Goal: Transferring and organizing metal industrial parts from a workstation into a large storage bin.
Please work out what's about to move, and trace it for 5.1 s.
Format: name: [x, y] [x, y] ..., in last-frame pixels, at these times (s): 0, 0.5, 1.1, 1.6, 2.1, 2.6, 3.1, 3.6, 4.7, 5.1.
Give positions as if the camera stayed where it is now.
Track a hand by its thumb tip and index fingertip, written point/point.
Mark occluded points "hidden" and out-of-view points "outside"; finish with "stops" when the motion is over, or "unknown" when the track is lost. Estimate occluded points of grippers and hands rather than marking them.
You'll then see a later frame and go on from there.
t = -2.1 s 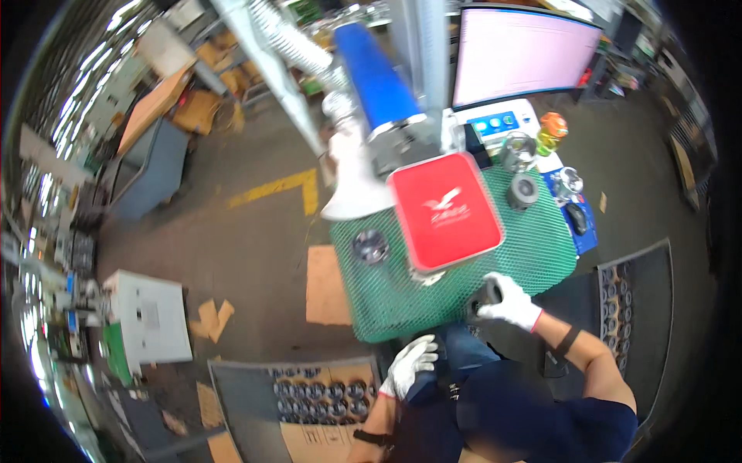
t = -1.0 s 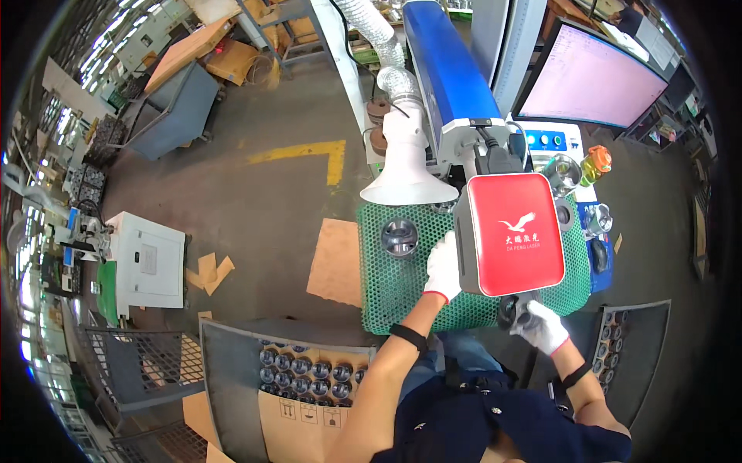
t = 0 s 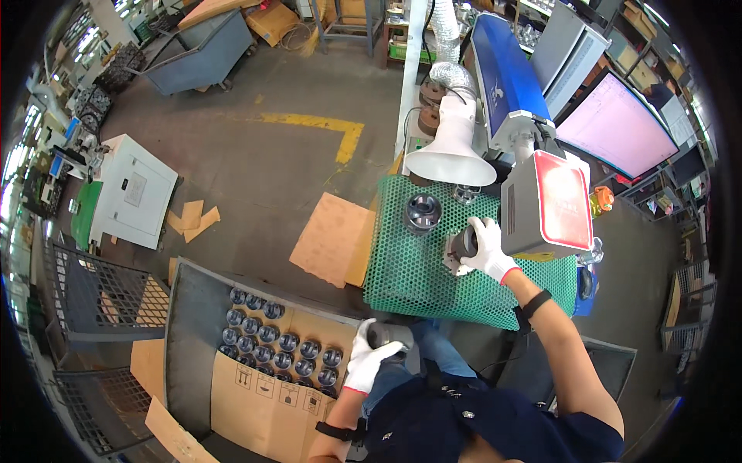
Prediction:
dark metal piston: [390, 341] [368, 350] [373, 346] [403, 346] [410, 319] [413, 251] stops
dark metal piston: [466, 242] [461, 247] [471, 246] [471, 246] [471, 246] [471, 246] [471, 246] [471, 246] [470, 243] [384, 339]
dark metal piston: [559, 236] [559, 236] [559, 236] [559, 236] [559, 236] [559, 236] [555, 232] [469, 315] [511, 303] [463, 247]
left hand: [397, 346]/[375, 322] [384, 358]/[347, 333] [399, 357]/[363, 317] [408, 350]/[382, 323] [379, 348]/[373, 333] [383, 337]/[381, 326] [428, 319]/[424, 308] [455, 348]/[439, 327] [477, 257]/[464, 224] [393, 348]/[368, 320]
right hand: [465, 259]/[471, 221] [458, 255]/[464, 224] [466, 293]/[477, 262] [442, 348]/[431, 334] [404, 324]/[412, 315] [416, 299]/[416, 276] [543, 242]/[561, 222] [473, 319]/[479, 291] [513, 291]/[514, 272] [466, 270]/[473, 232]

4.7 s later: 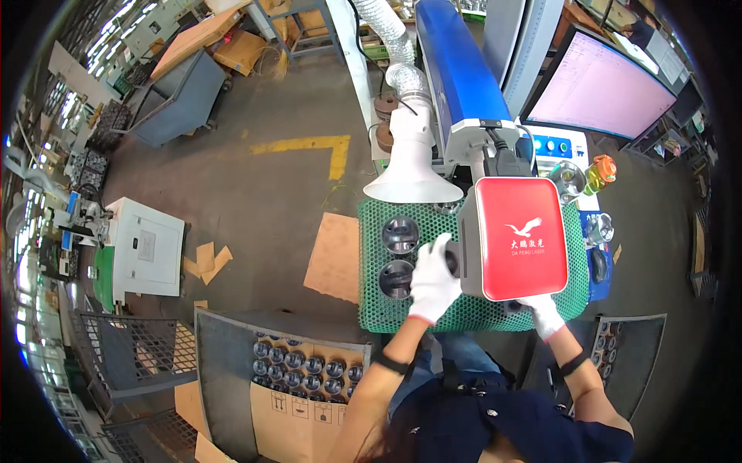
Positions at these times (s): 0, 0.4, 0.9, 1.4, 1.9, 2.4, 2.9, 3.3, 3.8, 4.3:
dark metal piston: [400, 236] [400, 236] [400, 236] [400, 236] [400, 236] [400, 236] [400, 236] [400, 236] [393, 249] [326, 461]
dark metal piston: [398, 279] [398, 279] [398, 279] [398, 279] [398, 279] [398, 279] [398, 279] [397, 278] [456, 324] [354, 382]
dark metal piston: [452, 259] [386, 361] [386, 368] [387, 364] [425, 363] [422, 320] [394, 323] [392, 320] [454, 364] [375, 412]
dark metal piston: [514, 306] [454, 256] [454, 253] [451, 256] [459, 257] stops
left hand: [464, 271]/[444, 239] [395, 369]/[370, 345] [393, 377]/[374, 353] [401, 377]/[365, 348] [427, 363]/[406, 346] [408, 332]/[432, 331] [392, 320]/[414, 321] [369, 315]/[367, 312] [411, 264]/[405, 262] [346, 450]/[344, 446]
right hand: [512, 295]/[512, 272] [460, 279]/[461, 240] [452, 268]/[452, 228] [442, 262]/[451, 224] [451, 369]/[439, 355] [424, 347]/[423, 335] [404, 321]/[398, 294] [399, 313]/[399, 294] [458, 354]/[460, 339] [376, 402]/[360, 388]

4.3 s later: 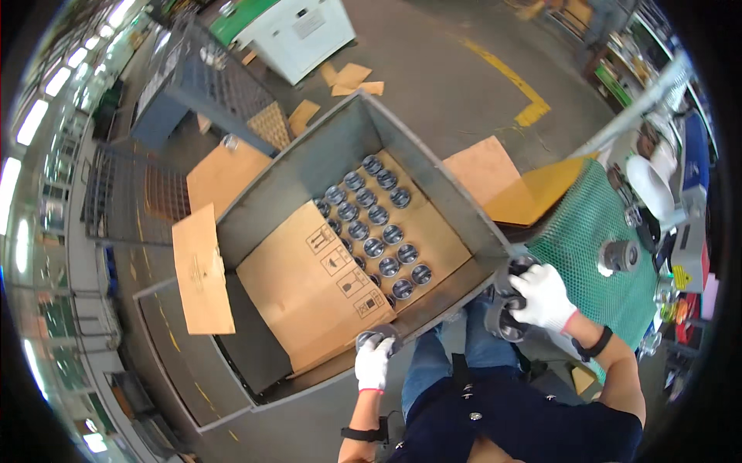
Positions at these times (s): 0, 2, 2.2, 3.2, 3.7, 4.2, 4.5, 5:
dark metal piston: [378, 339] [442, 259] stops
dark metal piston: [518, 274] [418, 218] stops
dark metal piston: [508, 318] [432, 239] stops
taped cardboard sheet: [202, 272] [202, 272] [202, 272] [202, 272] [202, 272] [221, 291] [263, 303] [297, 324]
left hand: [394, 340]/[386, 333] [443, 298]/[437, 300] [424, 320]/[420, 323] [361, 423]/[355, 419] [344, 357]/[345, 360] [344, 368]/[346, 370] [348, 362]/[340, 362] [310, 355]/[309, 342]
right hand: [515, 308]/[515, 285] [435, 264]/[434, 258] [408, 328]/[400, 324] [295, 333]/[303, 329] [236, 325]/[255, 325] [271, 328]/[281, 328] [327, 329]/[328, 329] [333, 365]/[333, 366]

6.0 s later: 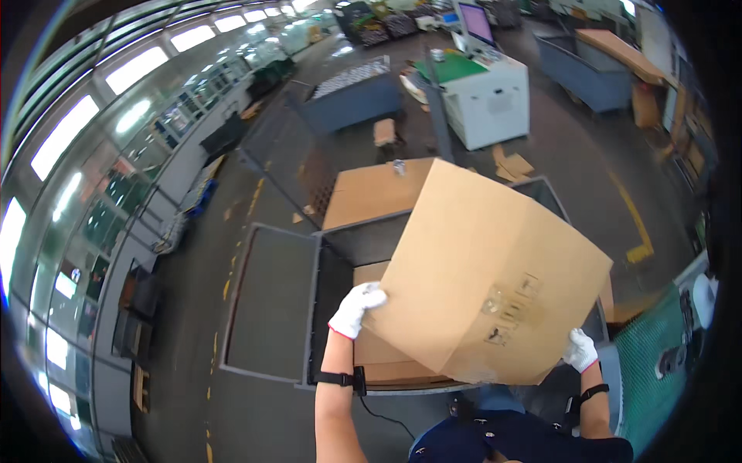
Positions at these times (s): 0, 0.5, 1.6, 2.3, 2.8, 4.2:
taped cardboard sheet: [487, 281] [528, 271] [505, 289] stops
left hand: [379, 294]/[387, 283] [443, 373]/[432, 374] [446, 391]/[439, 391] [447, 390]/[442, 395] [448, 386]/[445, 384] outside
right hand: [572, 330]/[565, 319] [537, 308]/[535, 309] [514, 338]/[511, 341] [511, 340]/[508, 350] [474, 359]/[478, 369] [312, 399]/[324, 392]

